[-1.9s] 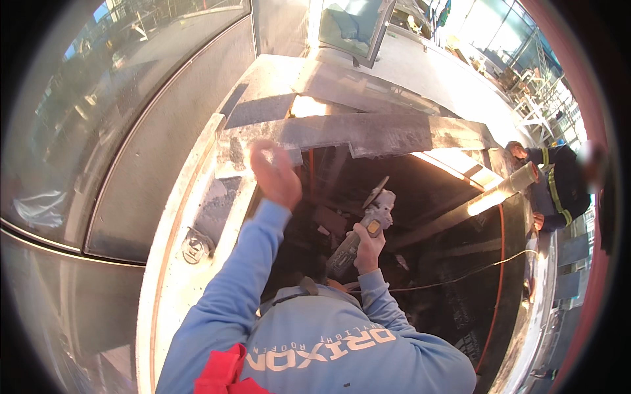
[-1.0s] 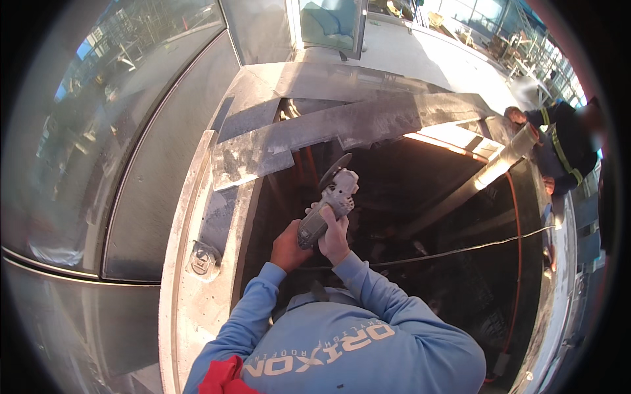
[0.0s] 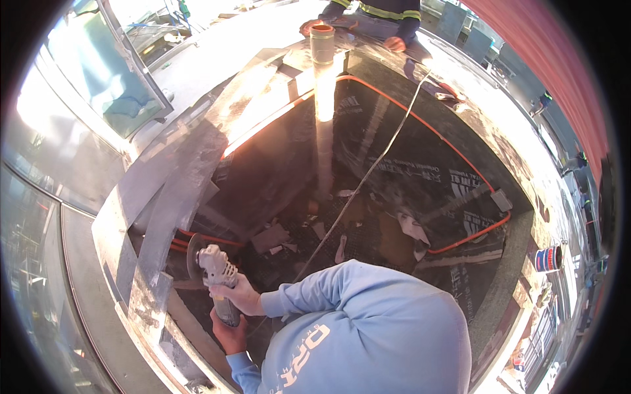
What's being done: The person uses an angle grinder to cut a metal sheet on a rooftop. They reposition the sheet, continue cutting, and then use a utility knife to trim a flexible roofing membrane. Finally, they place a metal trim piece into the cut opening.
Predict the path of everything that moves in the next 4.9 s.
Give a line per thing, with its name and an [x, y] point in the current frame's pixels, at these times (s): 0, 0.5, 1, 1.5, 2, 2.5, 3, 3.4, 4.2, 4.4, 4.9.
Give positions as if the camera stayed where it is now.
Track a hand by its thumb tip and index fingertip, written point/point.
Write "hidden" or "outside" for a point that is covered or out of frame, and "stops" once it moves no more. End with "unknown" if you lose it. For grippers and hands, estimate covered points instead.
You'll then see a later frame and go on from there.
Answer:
grey angle grinder: [219, 278] [216, 280] [220, 280] [204, 270] [199, 270] [198, 269] stops
left hand: [242, 317]/[221, 304] [242, 317]/[219, 304] [239, 317]/[219, 307] [222, 302]/[204, 294] [220, 299]/[202, 293] [218, 299]/[201, 292] [216, 300]/[199, 291] [212, 299]/[197, 290] stops
right hand: [213, 289]/[209, 283] [213, 283]/[208, 280] [218, 281]/[213, 279] [197, 278]/[197, 271] [189, 279]/[190, 272] [188, 276]/[188, 269] stops

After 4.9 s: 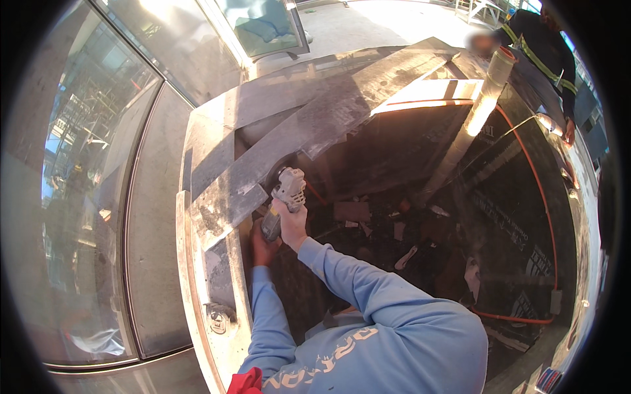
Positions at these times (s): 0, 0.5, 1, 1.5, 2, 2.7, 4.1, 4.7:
grey angle grinder: [284, 199] [285, 195] [285, 193] [287, 194] [288, 194] [291, 199] [296, 193] [317, 210]
left hand: [280, 237]/[267, 220] [279, 235]/[267, 218] [275, 232]/[267, 216] [276, 234]/[265, 216] [277, 233]/[267, 213] [289, 242]/[273, 224] [293, 240]/[278, 222] [341, 251]/[319, 242]
right hand: [276, 201]/[276, 194] [276, 199]/[278, 191] [278, 197]/[279, 189] [279, 197]/[280, 190] [279, 195]/[281, 188] [283, 203]/[282, 196] [288, 199]/[287, 192] [322, 203]/[311, 209]

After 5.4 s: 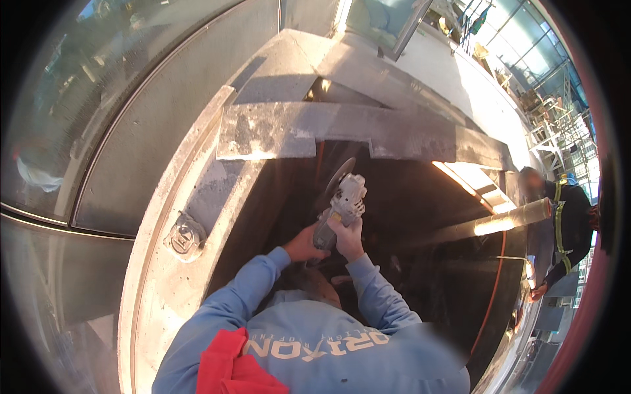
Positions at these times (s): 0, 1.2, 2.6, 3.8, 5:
grey angle grinder: [341, 206] [344, 170] [344, 156] [321, 174] [318, 176]
left hand: [328, 255]/[331, 225] [338, 186]/[334, 173] [343, 175]/[339, 160] [323, 200]/[320, 186] [321, 200]/[315, 186]
right hand: [329, 220]/[330, 208] [322, 172]/[341, 160] [323, 164]/[342, 150] [305, 183]/[326, 173] [309, 192]/[330, 179]

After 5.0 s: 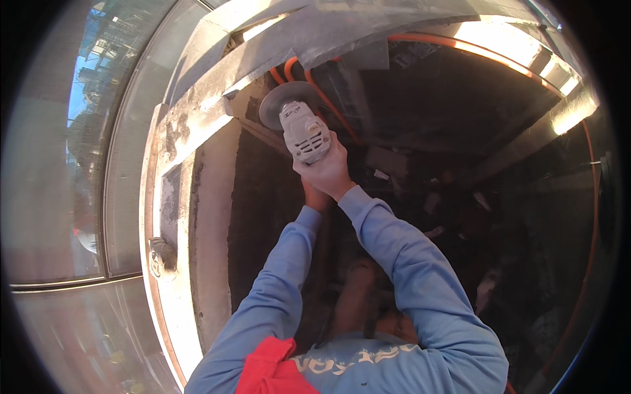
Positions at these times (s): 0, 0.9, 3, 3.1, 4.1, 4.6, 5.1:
grey angle grinder: [306, 133] [342, 153] [297, 173] [291, 177] [325, 178] [347, 198] [422, 233]
left hand: [330, 159]/[317, 145] [340, 200]/[329, 196] [294, 195]/[311, 200] [282, 203]/[296, 204] [315, 211]/[327, 215] [341, 225]/[354, 232] [421, 285]/[430, 276]
right hand: [295, 157]/[314, 130] [329, 167]/[341, 156] [294, 190]/[300, 188] [283, 195]/[289, 193] [310, 191]/[314, 193] [335, 212]/[339, 216] [417, 269]/[421, 247]

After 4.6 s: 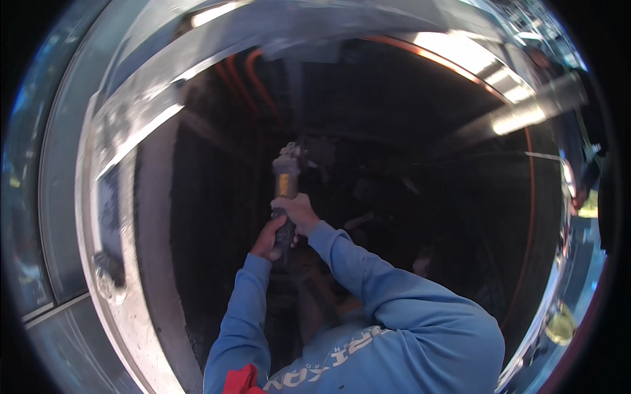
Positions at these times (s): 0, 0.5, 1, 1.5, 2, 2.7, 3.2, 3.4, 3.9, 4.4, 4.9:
grey angle grinder: [286, 187] [363, 220] [530, 296] [540, 317] [547, 294] [315, 188] [282, 153] [275, 140] [255, 100] [243, 95] [244, 87]
left hand: [281, 214]/[294, 220] [366, 268]/[371, 259] [459, 279]/[453, 272] [358, 224]/[355, 225] [460, 272]/[456, 262] [366, 236]/[353, 228] [306, 210]/[286, 207] [281, 215]/[261, 209] [155, 156]/[112, 129] [140, 165]/[106, 136] [140, 163]/[107, 134]
right hand: [275, 201]/[278, 205] [362, 253]/[363, 233] [516, 305]/[521, 297] [532, 323]/[537, 326] [538, 300]/[539, 295] [331, 245]/[325, 214] [265, 202]/[278, 174] [269, 178]/[276, 152] [253, 129]/[262, 109] [241, 124]/[251, 104] [240, 119]/[246, 100]

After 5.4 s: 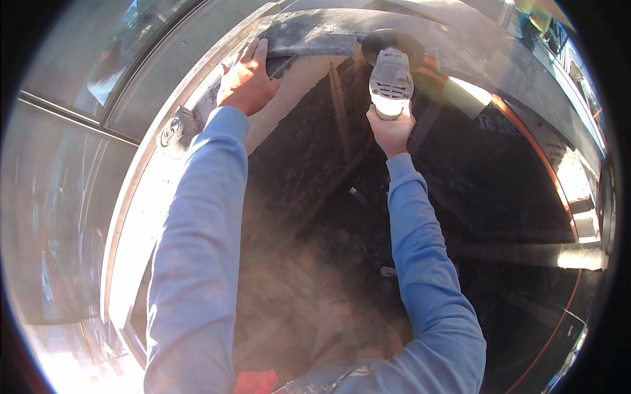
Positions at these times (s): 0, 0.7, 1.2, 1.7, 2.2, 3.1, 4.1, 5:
grey angle grinder: [390, 83] [389, 81] [390, 82] [390, 84] [435, 257] [498, 375] hidden hidden
left hand: [272, 79]/[261, 38] [277, 78]/[263, 39] [278, 78]/[263, 39] [280, 78]/[266, 38] [280, 116]/[249, 89] [449, 377]/[473, 360] outside [417, 323]/[418, 313]
right hand: [370, 105]/[383, 95] [366, 106]/[381, 95] [366, 107]/[383, 98] [369, 110]/[385, 100] [405, 274]/[422, 261] [497, 380]/[499, 373] unknown

